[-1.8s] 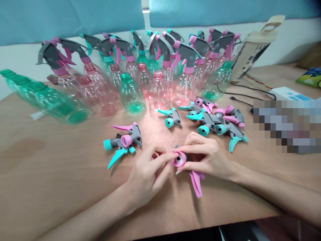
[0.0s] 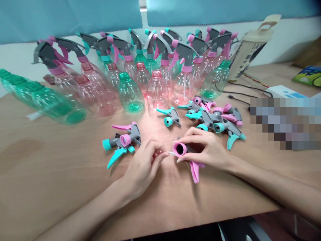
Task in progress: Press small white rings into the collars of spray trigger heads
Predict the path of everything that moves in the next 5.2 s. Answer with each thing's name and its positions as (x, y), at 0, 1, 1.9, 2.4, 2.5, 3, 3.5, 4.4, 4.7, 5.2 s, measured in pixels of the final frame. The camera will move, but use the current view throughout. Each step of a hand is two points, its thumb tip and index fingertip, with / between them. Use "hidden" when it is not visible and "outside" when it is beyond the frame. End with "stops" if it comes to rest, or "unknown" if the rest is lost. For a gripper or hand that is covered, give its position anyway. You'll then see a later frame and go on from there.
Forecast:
pink and gray spray trigger head: (190, 154) (188, 159) (189, 159) (189, 161) (189, 161) (189, 161) (189, 163) (189, 168) stops
small white ring: (171, 154) (176, 152) (177, 153) (178, 156) (179, 156) (179, 155) (180, 157) (179, 161) (178, 161) (177, 164)
left hand: (165, 151)/(164, 157) (166, 158)/(178, 157) (170, 162)/(177, 159) (176, 177)/(182, 163) (177, 178)/(182, 163) (178, 181)/(181, 163) (183, 187)/(185, 164) (181, 187)/(183, 164) (176, 176)/(180, 165) (174, 176)/(181, 172)
right hand: (179, 160)/(175, 145) (175, 166)/(173, 153) (176, 167)/(174, 154) (176, 170)/(175, 157) (176, 170)/(175, 157) (176, 169)/(174, 156) (176, 171)/(175, 159) (178, 178)/(173, 161) (177, 176)/(173, 160) (178, 179)/(172, 162)

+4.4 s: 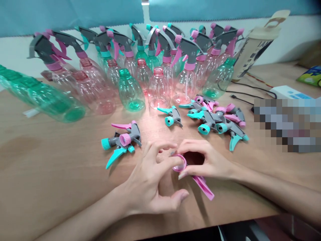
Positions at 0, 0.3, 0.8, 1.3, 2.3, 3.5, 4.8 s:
left hand: (183, 189)/(185, 166) (177, 178)/(182, 166) (176, 178)/(183, 174) (181, 186)/(184, 174) (178, 180)/(180, 166) (181, 187)/(185, 165) (181, 185)/(184, 174)

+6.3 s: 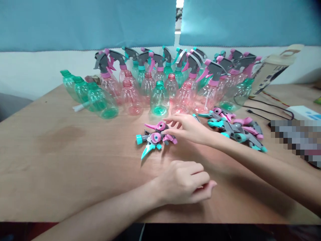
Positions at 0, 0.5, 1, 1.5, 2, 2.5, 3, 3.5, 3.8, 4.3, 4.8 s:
teal and gray spray trigger head: (194, 122) (194, 122) (194, 124) (198, 144) (203, 150) (204, 151) (205, 152) (204, 153) (207, 142) (205, 148) (204, 152)
small white ring: hidden hidden hidden (198, 146) (202, 152) (203, 153) (202, 155) (200, 156) (202, 153) (199, 144) (200, 153)
left hand: (212, 182)/(198, 190) (207, 174)/(198, 182) (198, 162)/(199, 163) (197, 156)/(198, 147) (201, 162)/(203, 151) (199, 157)/(202, 154) (197, 156)/(200, 155) (197, 155)/(196, 159) (196, 152)/(194, 158) (192, 150)/(200, 144) (196, 151)/(203, 153)
right hand: (163, 132)/(162, 124) (193, 116)/(189, 113) (191, 132)/(184, 124) (198, 152)/(194, 142) (201, 161)/(196, 148) (201, 164)/(195, 150) (202, 168)/(195, 152) (201, 169)/(194, 154) (203, 158)/(198, 144) (204, 162)/(200, 146) (203, 169)/(198, 151)

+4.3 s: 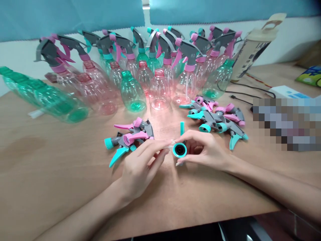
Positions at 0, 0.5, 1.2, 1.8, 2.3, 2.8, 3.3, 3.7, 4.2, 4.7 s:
teal and gray spray trigger head: (181, 147) (179, 153) (181, 150) (180, 152) (181, 152) (180, 152) (179, 154) (179, 154) (180, 153) (179, 148)
small white ring: (171, 145) (171, 157) (181, 153) (180, 154) (180, 156) (179, 156) (178, 158) (178, 157) (179, 157) (178, 151)
left hand: (164, 154)/(170, 146) (167, 155)/(173, 157) (174, 163)/(182, 154) (179, 174)/(181, 164) (183, 174)/(182, 165) (177, 168)/(178, 153) (177, 167)/(180, 155) (177, 165)/(181, 155) (177, 165)/(181, 154) (169, 162)/(178, 152)
right hand: (179, 165)/(176, 145) (178, 173)/(173, 152) (180, 169)/(174, 149) (180, 171)/(174, 149) (178, 170)/(174, 151) (179, 170)/(174, 151) (178, 170)/(173, 153) (179, 170)/(173, 153) (179, 169)/(173, 153) (178, 163)/(173, 148)

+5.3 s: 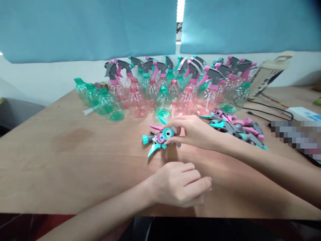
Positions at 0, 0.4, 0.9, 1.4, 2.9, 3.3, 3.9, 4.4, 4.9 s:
pink and gray spray trigger head: (171, 137) (172, 138) (171, 143) (164, 143) (162, 141) (168, 142) stops
teal and gray spray trigger head: (170, 134) (179, 147) (182, 148) (179, 142) (181, 139) (182, 136) stops
teal and gray spray trigger head: (229, 129) (229, 129) (229, 129) (229, 129) (229, 129) (231, 131) (222, 135) (207, 151) (207, 152)
small white ring: hidden hidden hidden hidden hidden hidden (222, 134) (209, 152) (210, 152)
teal and gray spray trigger head: (153, 141) (154, 144) (151, 141) (145, 136) (144, 133) stops
left hand: (205, 185)/(207, 182) (159, 149)/(161, 139) (160, 142)/(162, 137) (162, 149)/(164, 136) (178, 149)/(186, 147) (206, 160)/(216, 161) (210, 156)/(218, 155) (207, 154)/(212, 148) (209, 155)/(214, 152)
right hand: (168, 143)/(165, 130) (168, 147)/(164, 130) (174, 157)/(169, 136) (171, 150)/(168, 136) (196, 144)/(192, 125) (233, 136)/(225, 127) (224, 138)/(221, 129) (210, 157)/(207, 148) (211, 157)/(205, 149)

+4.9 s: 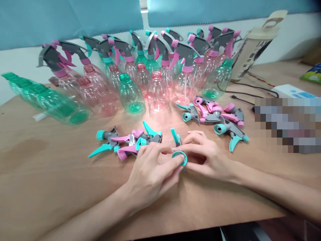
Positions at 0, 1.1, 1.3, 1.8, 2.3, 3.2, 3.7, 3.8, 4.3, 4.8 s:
teal and gray spray trigger head: (181, 155) (182, 155) (181, 157) (181, 158) (182, 158) (186, 149) (184, 151) (184, 151) (183, 155) (182, 158)
small white ring: (180, 159) (181, 159) (181, 161) (180, 163) (179, 163) (172, 156) (170, 150) (168, 151) (172, 159) (179, 162)
left hand: (177, 164)/(183, 159) (175, 163)/(184, 157) (173, 161)/(180, 158) (172, 164)/(177, 160) (176, 163)/(177, 161) (162, 160)/(169, 152) (172, 156)/(173, 152) (171, 154)/(169, 146) (168, 155)/(179, 156) (176, 161)/(180, 154)
right hand: (183, 163)/(175, 154) (183, 163)/(177, 155) (182, 163)/(177, 154) (182, 166)/(177, 157) (181, 168)/(177, 158) (186, 159)/(182, 146) (184, 160)/(181, 148) (184, 160)/(181, 149) (182, 164)/(178, 152) (181, 171)/(176, 156)

